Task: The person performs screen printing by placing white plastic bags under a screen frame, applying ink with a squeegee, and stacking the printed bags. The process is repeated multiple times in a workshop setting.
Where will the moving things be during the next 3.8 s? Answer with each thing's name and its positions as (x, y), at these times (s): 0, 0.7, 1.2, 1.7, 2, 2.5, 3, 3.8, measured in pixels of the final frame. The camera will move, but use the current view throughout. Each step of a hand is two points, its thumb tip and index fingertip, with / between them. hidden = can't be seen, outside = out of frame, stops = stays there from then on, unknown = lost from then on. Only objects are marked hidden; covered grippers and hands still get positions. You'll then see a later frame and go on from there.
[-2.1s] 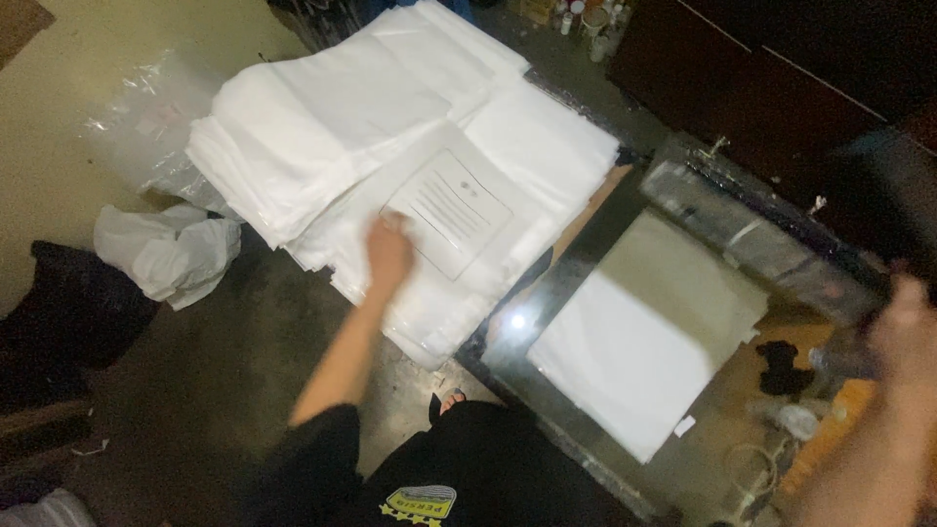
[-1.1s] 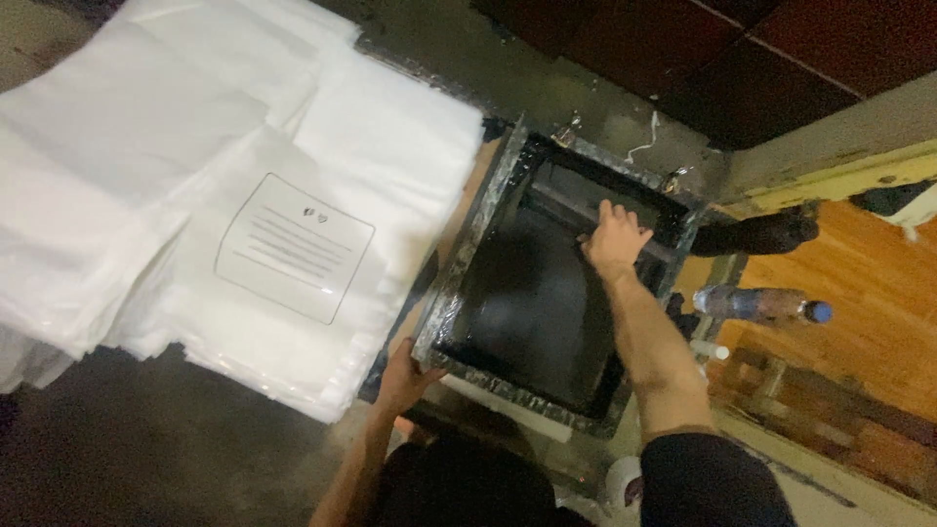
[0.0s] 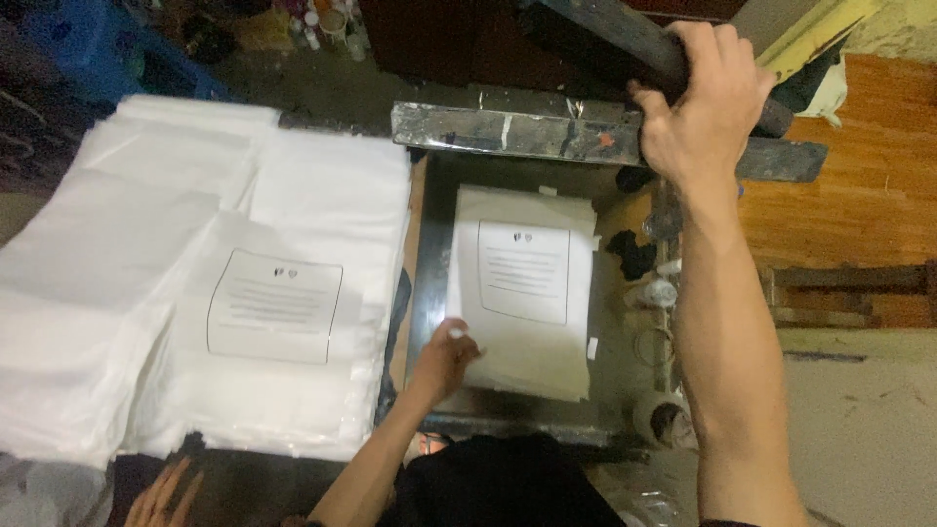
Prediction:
screen printing frame: (586, 142) (598, 115) (533, 256) (516, 247) (524, 241) (532, 235) (592, 164) (543, 219)
black squeegee: (651, 62) (675, 30) (567, 279) (525, 334) (540, 182) (570, 294) (659, 96) (599, 213)
white plastic bag: (523, 290) (422, 288) (291, 298) (291, 298) (291, 298) (291, 298) hidden hidden
white plastic bag: hidden (504, 369) (504, 369) (504, 369) (504, 369) (504, 369) (521, 285) (288, 272)
left hand: (471, 350)/(468, 352) (327, 317)/(325, 306) (364, 341)/(371, 326) (441, 360)/(413, 349) (447, 358)/(420, 349) (448, 320)/(422, 315) (468, 350)/(461, 353) (320, 347)/(311, 317)
right hand: (634, 88)/(672, 35) (629, 58)/outside (575, 292)/(582, 264) (528, 332)/(525, 303) (535, 193)/(534, 171) (580, 315)/(587, 290) (641, 132)/(673, 85) (605, 234)/(621, 205)

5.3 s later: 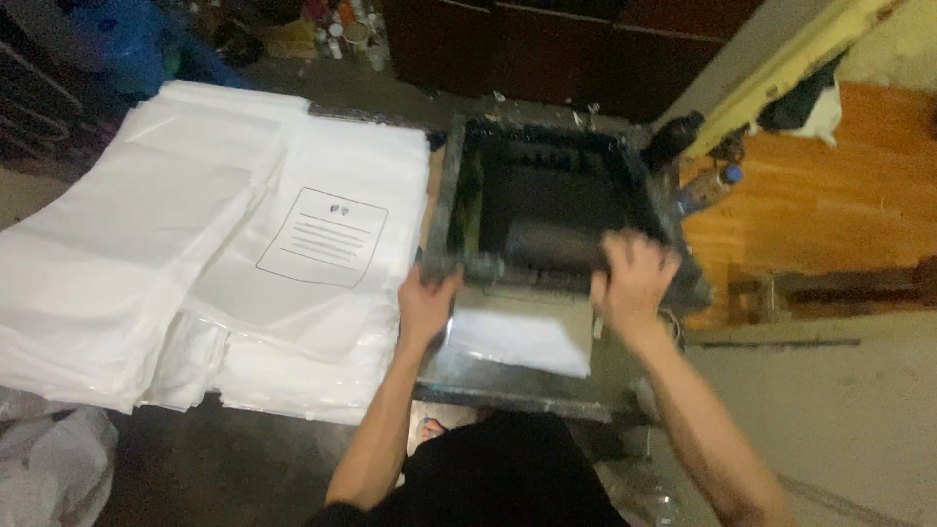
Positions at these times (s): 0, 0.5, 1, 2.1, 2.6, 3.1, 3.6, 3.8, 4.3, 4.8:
screen printing frame: (553, 208) (609, 136) (621, 82) (584, 182) (530, 235) (529, 235) (528, 221) (528, 213) (529, 224) (553, 173)
black squeegee: (586, 249) (663, 78) (686, 6) (634, 146) (556, 243) (547, 189) (541, 295) (542, 281) (542, 231) (603, 177)
white plastic bag: (521, 328) (547, 260) (537, 237) (341, 279) (341, 279) hidden hidden hidden hidden hidden
left hand: (458, 280)/(439, 281) (473, 324)/(465, 324) (460, 304)/(457, 295) (256, 306)/(220, 301) (463, 340)/(437, 314) (462, 335)/(438, 310) (461, 332)/(430, 327) (449, 317)/(430, 321) (462, 334)/(429, 315) (462, 263)/(455, 255)
right hand: (596, 278)/(605, 242) (648, 107)/(672, 62) (656, 35)/outside (619, 167)/(643, 130) (551, 248)/(555, 229) (539, 213)/(542, 179) (536, 314)/(538, 284) (542, 289)/(537, 267) (536, 245)/(538, 210) (613, 208)/(622, 169)

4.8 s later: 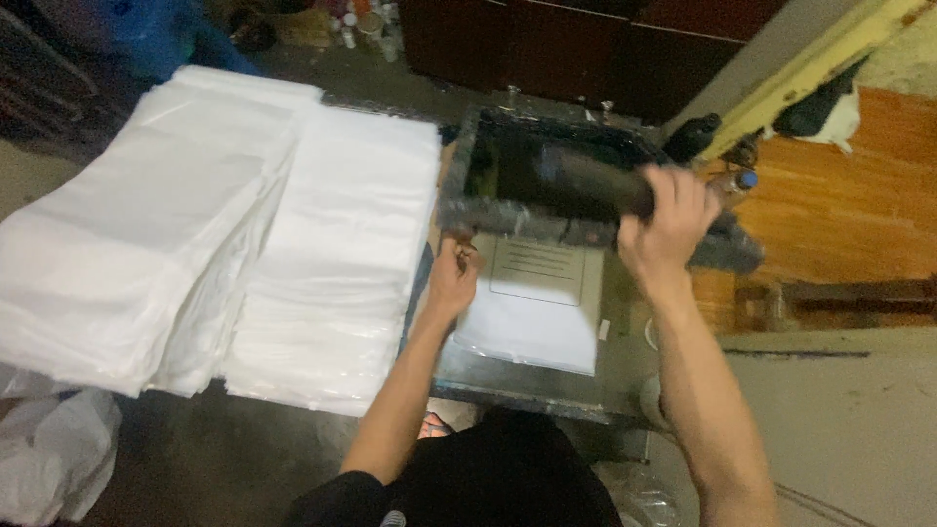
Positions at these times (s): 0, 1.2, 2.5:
screen printing frame: (571, 179) (562, 209) (552, 201)
black squeegee: (622, 184) (596, 235) (572, 274)
white plastic bag: (530, 293) (374, 284) (266, 471)
left hand: (474, 265)/(468, 255) (428, 320)/(416, 304) (467, 312)/(458, 305)
right hand: (631, 216)/(642, 177) (606, 249)/(611, 220) (578, 288)/(588, 261)

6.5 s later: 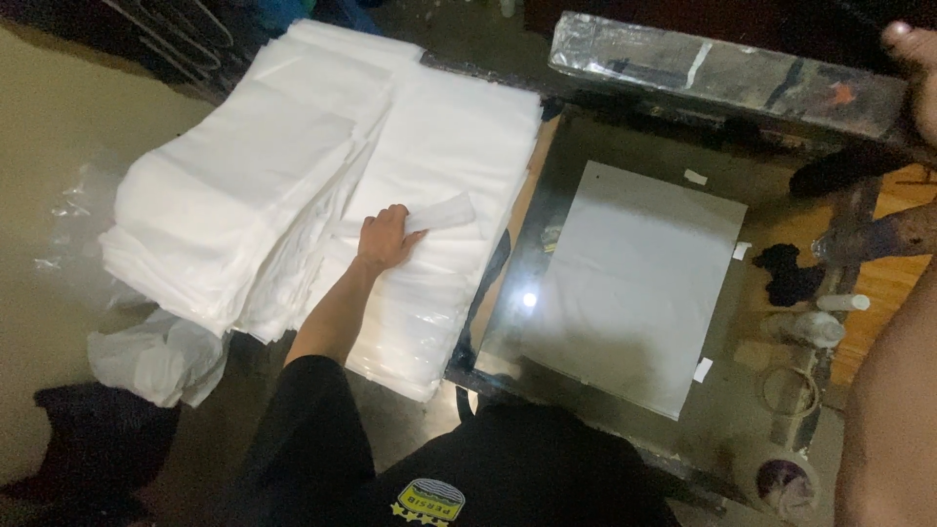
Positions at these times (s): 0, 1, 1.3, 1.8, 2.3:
screen printing frame: (739, 88) (752, 122) (749, 120) (768, 121) (742, 142)
black squeegee: hidden (879, 32) (882, 34) (853, 11) (867, 44)
bundle of blank white plastic bags: (439, 212) (442, 229) (441, 212) (326, 155) (360, 226)
left hand: (422, 230)/(405, 218) (431, 254)/(423, 222) (418, 222)/(405, 199) (294, 150)/(261, 115) (242, 270)/(210, 274)
right hand: (881, 27)/(877, 52) (891, 64)/outside (876, 72)/outside (850, 74)/(933, 3) (852, 100)/(929, 32)

